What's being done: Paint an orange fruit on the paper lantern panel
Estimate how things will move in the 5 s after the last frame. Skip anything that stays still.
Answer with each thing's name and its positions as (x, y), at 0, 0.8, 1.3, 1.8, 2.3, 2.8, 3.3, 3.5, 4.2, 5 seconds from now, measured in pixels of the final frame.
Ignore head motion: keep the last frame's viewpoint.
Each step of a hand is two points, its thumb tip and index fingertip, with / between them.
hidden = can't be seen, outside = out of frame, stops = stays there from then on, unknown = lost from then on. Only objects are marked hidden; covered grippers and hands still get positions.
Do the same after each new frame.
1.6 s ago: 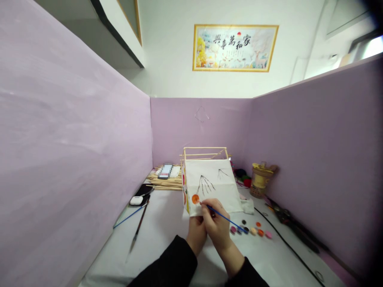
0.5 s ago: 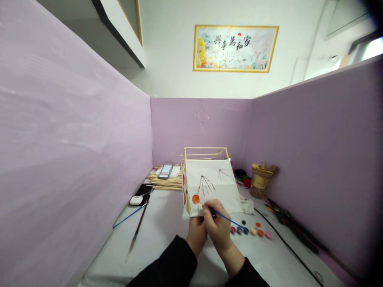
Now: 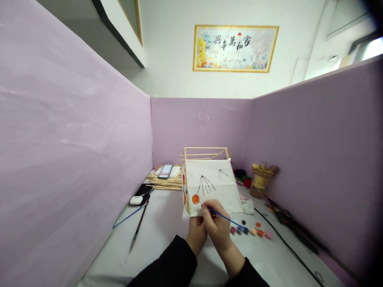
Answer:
thin blue paintbrush: (224, 217) (223, 214) (224, 213) (225, 213) (225, 212) (226, 212) (231, 222) (227, 224) (225, 219) (224, 218)

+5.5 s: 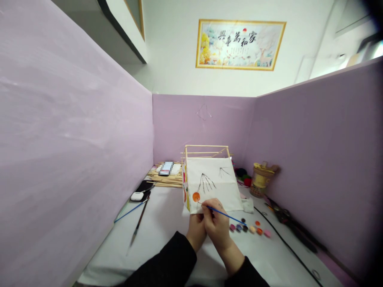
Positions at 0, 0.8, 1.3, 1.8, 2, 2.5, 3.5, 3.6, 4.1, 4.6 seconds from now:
thin blue paintbrush: (223, 214) (223, 212) (223, 212) (251, 213) (292, 222) (279, 215) (275, 214) (275, 213) (281, 216) (276, 214)
left hand: (212, 209)/(212, 211) (212, 209)/(211, 209) (210, 209)/(210, 203) (211, 207)/(214, 213) stops
right hand: (206, 206)/(202, 207) (204, 206)/(201, 206) (207, 205)/(203, 205) (230, 204)/(228, 201) (263, 207)/(260, 205) (268, 217)/(264, 217) (265, 215)/(261, 215) (265, 215)/(261, 216) (268, 215)/(264, 216) (264, 214)/(262, 215)

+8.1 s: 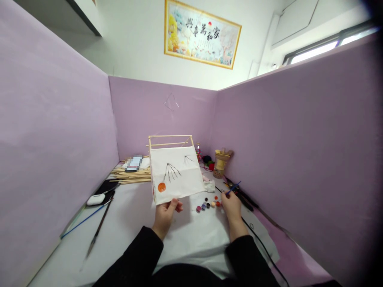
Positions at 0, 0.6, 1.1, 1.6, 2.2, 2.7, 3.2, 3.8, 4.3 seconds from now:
thin blue paintbrush: (230, 191) (230, 192) (230, 192) (232, 192) (231, 192) (229, 193) (229, 192) (234, 192) (236, 197)

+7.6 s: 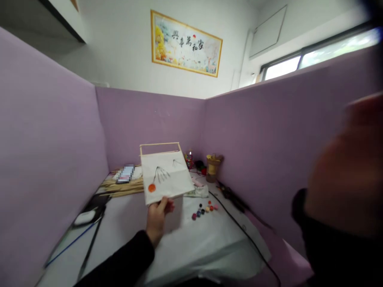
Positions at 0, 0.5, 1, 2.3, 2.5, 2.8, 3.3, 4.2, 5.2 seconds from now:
paper lantern with bamboo frame: (165, 173) (169, 179) (171, 180) stops
thin blue paintbrush: hidden (195, 203) (196, 203) (190, 214) stops
left hand: (169, 196)/(170, 200) (171, 206)/(176, 208) (174, 210)/(178, 206) (177, 213)/(178, 210) (176, 214)/(177, 209) (176, 214)/(177, 213) (176, 214)/(177, 214) (177, 215)/(177, 211) (178, 215)/(177, 206)

